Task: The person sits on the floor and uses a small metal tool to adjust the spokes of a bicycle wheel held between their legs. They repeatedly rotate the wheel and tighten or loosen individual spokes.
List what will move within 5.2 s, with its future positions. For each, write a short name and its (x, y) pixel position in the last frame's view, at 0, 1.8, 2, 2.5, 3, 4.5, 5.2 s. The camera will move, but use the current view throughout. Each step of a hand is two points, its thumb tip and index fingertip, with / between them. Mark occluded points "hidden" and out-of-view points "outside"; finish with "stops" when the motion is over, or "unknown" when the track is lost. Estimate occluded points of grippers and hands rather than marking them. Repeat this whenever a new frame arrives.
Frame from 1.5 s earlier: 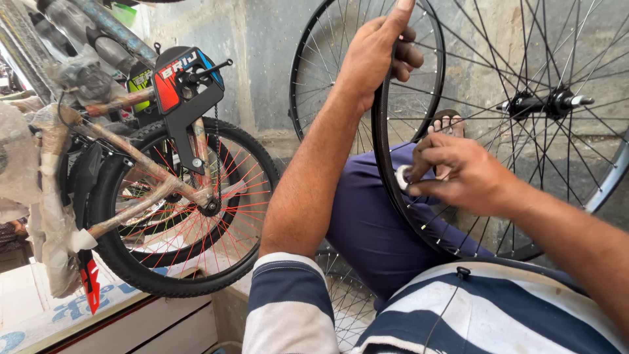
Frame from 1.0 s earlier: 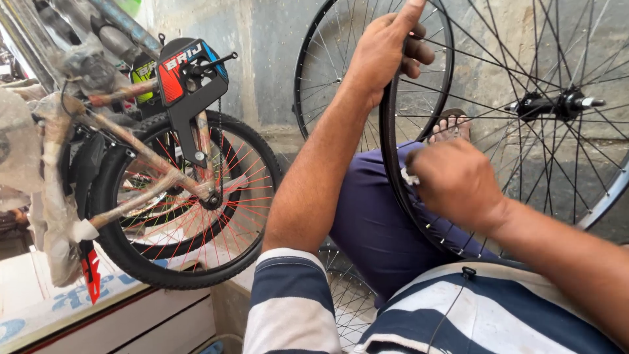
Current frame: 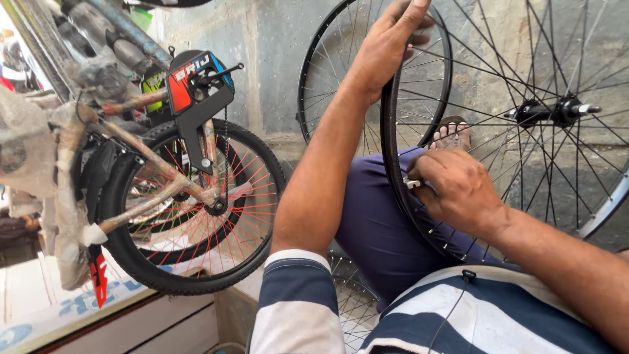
black spoked bicycle wheel: (536, 112) (551, 118) (552, 117) (552, 117) (554, 116) (551, 116) (536, 113)
small round metal spoke wrench: (413, 183) (422, 202) (419, 202) (421, 201) (423, 202) (422, 200) (436, 207)
left hand: (419, 6)/(425, 4) (425, 26)/(430, 35) (424, 23)/(432, 33) (429, 22)/(438, 29) (434, 27)/(441, 32) (431, 28)/(425, 5) (397, 22)/(406, 47)
right hand: (418, 192)/(417, 177) (428, 212)/(421, 197) (430, 213)/(420, 186) (423, 217)/(418, 198) (434, 211)/(425, 185) (423, 216)/(417, 188) (438, 219)/(431, 202)

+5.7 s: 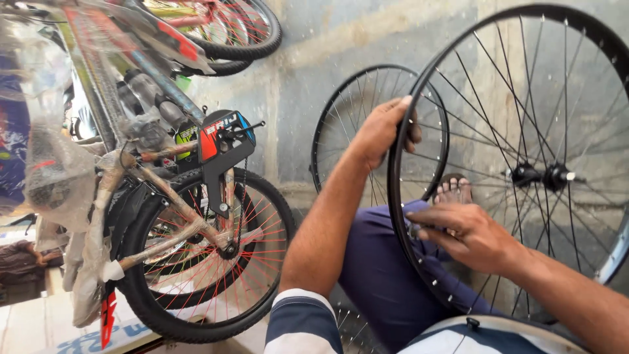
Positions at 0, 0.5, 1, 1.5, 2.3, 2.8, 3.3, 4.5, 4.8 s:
black spoked bicycle wheel: (529, 175) (530, 171) (527, 171) (534, 177) (542, 180) (542, 182) (544, 181) stops
small round metal spoke wrench: (414, 230) (416, 226) (419, 224) (425, 240) (424, 241) (428, 246) (427, 243) (434, 237) (441, 259)
left hand: (408, 96)/(416, 116) (413, 93)/(421, 112) (411, 94)/(411, 117) (430, 94)/(426, 67) (415, 102)/(425, 128) (417, 103)/(429, 129) (418, 101)/(430, 128) (438, 81)/(435, 67) (442, 98)/(439, 75)
right hand: (420, 234)/(412, 216) (422, 237)/(417, 221) (422, 234)/(409, 213) (431, 251)/(423, 230) (434, 246)/(428, 236) (430, 262)/(420, 238) (437, 258)/(433, 243) (440, 247)/(430, 222) (446, 269)/(441, 254)

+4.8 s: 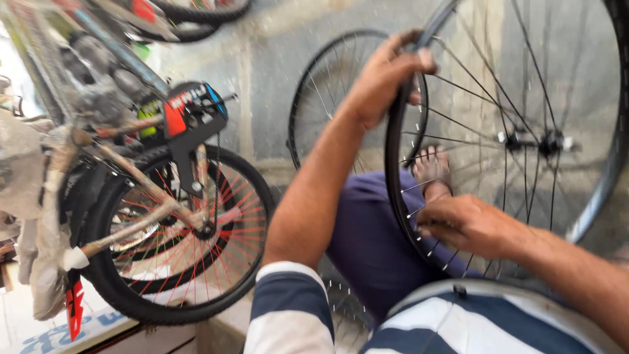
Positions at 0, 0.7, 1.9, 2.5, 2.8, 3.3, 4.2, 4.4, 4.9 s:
small round metal spoke wrench: (422, 227) (410, 214) (415, 219) (417, 218) (414, 217) (416, 222) (410, 212) (414, 211) (412, 217)
left hand: (426, 60)/(422, 35) (411, 64)/(408, 78) (417, 68)/(414, 76) (418, 68)/(419, 62) (421, 70)/(423, 61) (426, 54)/(431, 61) (408, 49)/(420, 56) stops
right hand: (427, 237)/(421, 223) (419, 223)/(412, 210) (426, 230)/(412, 202) (424, 227)/(417, 206) (421, 232)/(417, 215) (422, 226)/(415, 210) (426, 218)/(415, 207) (420, 218)/(410, 192) (419, 227)/(413, 206)

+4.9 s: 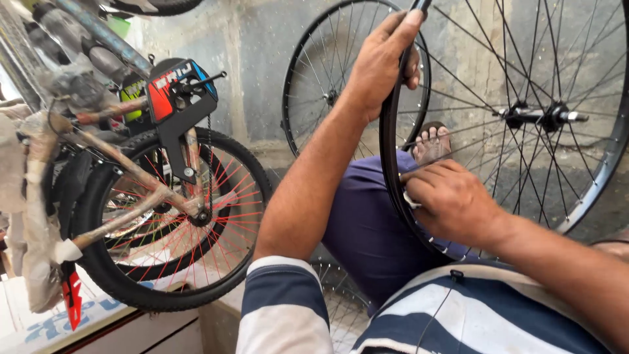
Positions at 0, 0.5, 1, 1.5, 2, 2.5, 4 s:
left hand: (414, 18)/(427, 21) (413, 20)/(424, 17) (417, 20)/(423, 36) (412, 22)/(417, 41) (418, 17)/(425, 17) (415, 17)/(422, 15) (385, 0)/(416, 26)
right hand: (418, 209)/(413, 188) (415, 217)/(404, 185) (423, 211)/(418, 191) (419, 206)/(417, 196) (416, 206)/(406, 185) (421, 210)/(404, 181) (407, 190)/(404, 172)

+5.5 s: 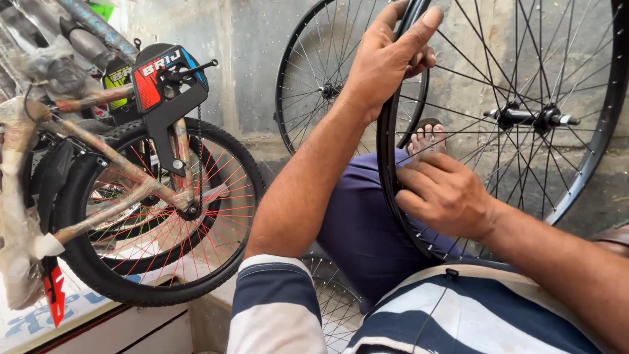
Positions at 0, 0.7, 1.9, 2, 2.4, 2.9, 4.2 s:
small round metal spoke wrench: hidden (407, 192) (394, 171) (393, 170) (393, 171) (395, 177) (398, 177)
left hand: (434, 17)/(432, 7) (435, 18)/(431, 5) (392, 4)/(409, 16) outside/(409, 23) outside/(412, 7) outside/(414, 8) (423, 24)/(412, 7)
right hand: (408, 199)/(410, 188) (408, 204)/(397, 176) (401, 183)/(395, 169) (401, 182)/(395, 158) (397, 179)/(397, 154) (395, 187)/(383, 160) (404, 190)/(401, 170)

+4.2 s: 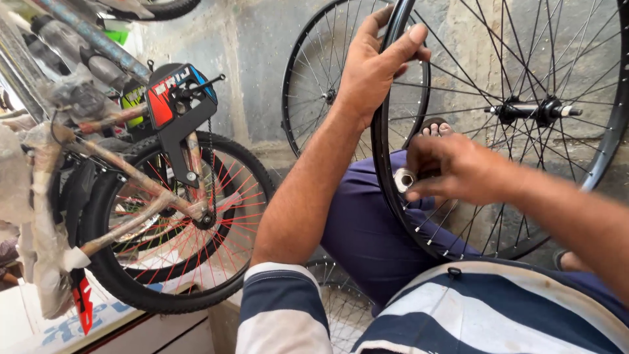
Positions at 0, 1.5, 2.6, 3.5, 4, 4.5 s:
black spoked bicycle wheel: (514, 111) (517, 109) (520, 108) (521, 109) (526, 113) (528, 114)
left hand: (417, 28)/(407, 11) (424, 27)/(410, 5) (397, 12)/(414, 42) (413, 15)/(425, 27) (404, 37)/(417, 37) (399, 55)/(405, 55)
right hand: (410, 191)/(407, 172) (416, 185)/(405, 165) (415, 183)/(408, 168) (407, 190)/(400, 166) (418, 197)/(407, 171) (422, 198)/(425, 178)

